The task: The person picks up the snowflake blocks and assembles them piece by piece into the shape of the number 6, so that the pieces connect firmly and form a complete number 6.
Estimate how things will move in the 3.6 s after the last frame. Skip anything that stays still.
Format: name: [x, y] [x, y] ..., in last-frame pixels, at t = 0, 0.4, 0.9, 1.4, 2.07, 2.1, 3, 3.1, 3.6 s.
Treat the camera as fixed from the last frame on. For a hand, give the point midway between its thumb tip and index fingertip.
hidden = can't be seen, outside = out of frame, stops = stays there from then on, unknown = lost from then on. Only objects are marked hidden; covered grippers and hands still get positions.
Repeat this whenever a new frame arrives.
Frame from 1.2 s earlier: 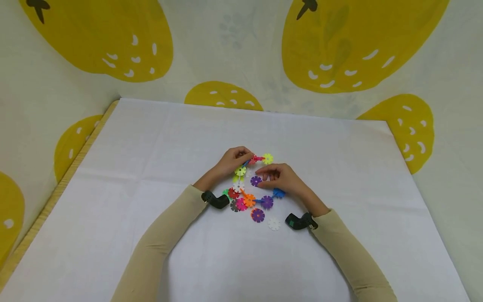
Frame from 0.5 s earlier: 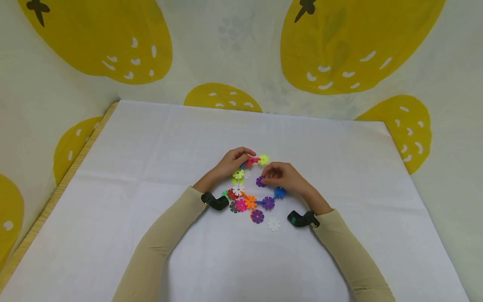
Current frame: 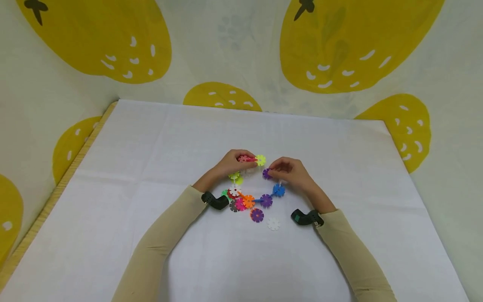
purple snowflake block: [267, 174] [273, 170] [272, 173] [267, 163] stops
right hand: [275, 172] [282, 169] [282, 172] [276, 162] [277, 160] [277, 160] [274, 167] stops

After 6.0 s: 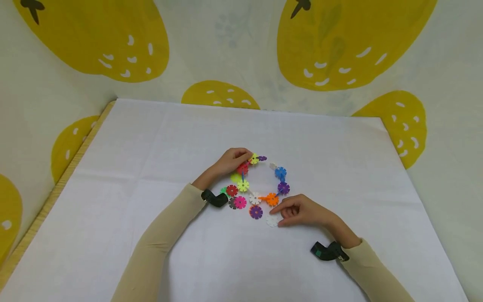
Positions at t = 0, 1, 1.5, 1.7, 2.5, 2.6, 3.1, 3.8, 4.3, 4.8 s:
white snowflake block: [272, 221] [277, 222] [279, 203] [278, 189] [274, 163] [273, 161] [271, 163] [269, 163] [269, 160] [268, 159]
right hand: [282, 221] [285, 222] [286, 202] [285, 187] [280, 159] [279, 158] [276, 158] [274, 155] [280, 167] [284, 170]

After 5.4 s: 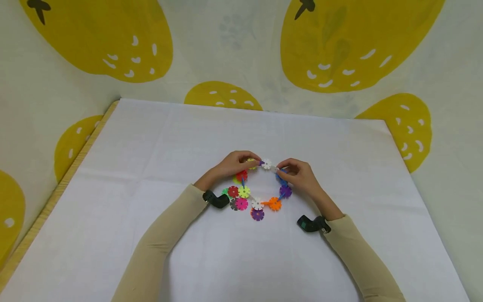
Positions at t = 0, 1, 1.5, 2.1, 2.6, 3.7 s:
multicolored snowflake block assembly: [263, 185] [262, 185] [261, 186] [266, 180] [269, 170] [270, 164]
purple snowflake block: [260, 163] [258, 163] [255, 165] [261, 159] [264, 151] [267, 146]
white snowflake block: [266, 164] [265, 164] [264, 165] [269, 159] [271, 151] [274, 147]
left hand: [264, 163] [263, 164] [266, 164] [265, 158] [259, 154] [259, 155]
right hand: [283, 171] [280, 169] [277, 169] [281, 162] [283, 154] [288, 151]

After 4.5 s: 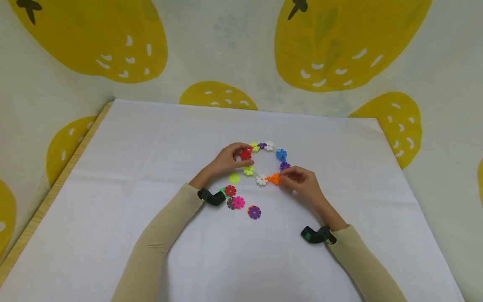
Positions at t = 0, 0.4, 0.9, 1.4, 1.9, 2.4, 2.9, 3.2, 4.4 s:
multicolored snowflake block assembly: [266, 164] [266, 164] [266, 164] [268, 165] [266, 166] [264, 170] [260, 174] [259, 174] [258, 178]
purple snowflake block: [262, 145] [262, 145] [263, 146] [270, 146] [274, 151] [276, 158] [276, 162] [276, 164] [274, 168]
white snowflake block: [269, 146] [269, 146] [271, 147] [278, 150] [280, 156] [281, 164] [280, 170] [280, 171] [278, 175]
purple snowflake block: [254, 212] [254, 212] [252, 213] [253, 211] [258, 206] [267, 188] [274, 158] [275, 151] [261, 154]
right hand: [287, 178] [270, 203] [261, 214] [259, 213] [265, 206] [275, 187] [282, 156] [284, 149] [269, 152]

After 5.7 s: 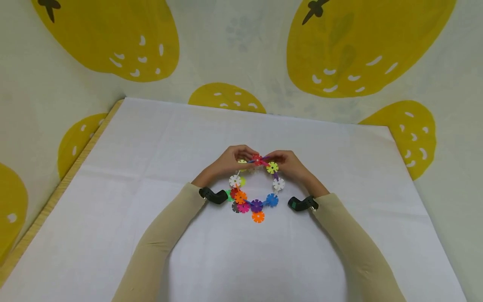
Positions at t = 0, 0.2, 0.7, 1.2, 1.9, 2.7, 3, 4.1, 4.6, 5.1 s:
purple snowflake block: [275, 176] [275, 180] [274, 185] [274, 185] [274, 181] [274, 179] [276, 181] [277, 170] [275, 167] [273, 166]
white snowflake block: [278, 185] [276, 189] [276, 194] [276, 193] [276, 190] [277, 187] [278, 189] [281, 177] [279, 175] [277, 173]
purple snowflake block: [265, 159] [265, 161] [266, 164] [266, 165] [267, 163] [266, 160] [267, 162] [264, 155] [262, 152] [261, 151]
white snowflake block: hidden hidden hidden hidden [267, 159] [274, 157] [272, 158] [270, 153] [268, 151] [267, 149]
right hand: [273, 162] [269, 162] [263, 165] [266, 165] [276, 157] [281, 154] [280, 155] [287, 159] [292, 176] [284, 200]

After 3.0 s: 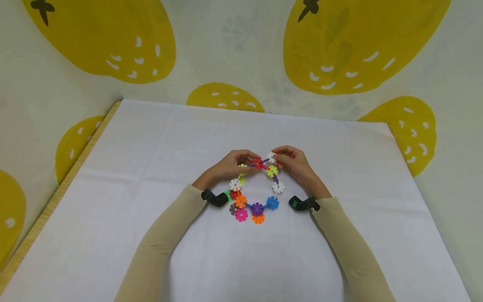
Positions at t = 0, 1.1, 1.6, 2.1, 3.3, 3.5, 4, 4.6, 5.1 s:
multicolored snowflake block assembly: [257, 185] [260, 178] stops
purple snowflake block: [275, 180] [277, 169] stops
white snowflake block: [278, 188] [280, 176] stops
purple snowflake block: [266, 161] [263, 154] stops
white snowflake block: [271, 157] [269, 152] stops
orange snowflake block: [258, 218] [258, 218] [258, 218] [258, 218] [260, 218] [261, 219] [272, 209] [279, 176] [278, 164]
left hand: [262, 165] [262, 159] [260, 156] [258, 155] [258, 157] stops
right hand: [279, 154] [286, 157] [292, 175] [284, 198] [265, 220] [267, 220] [279, 208] [289, 175] [286, 161]

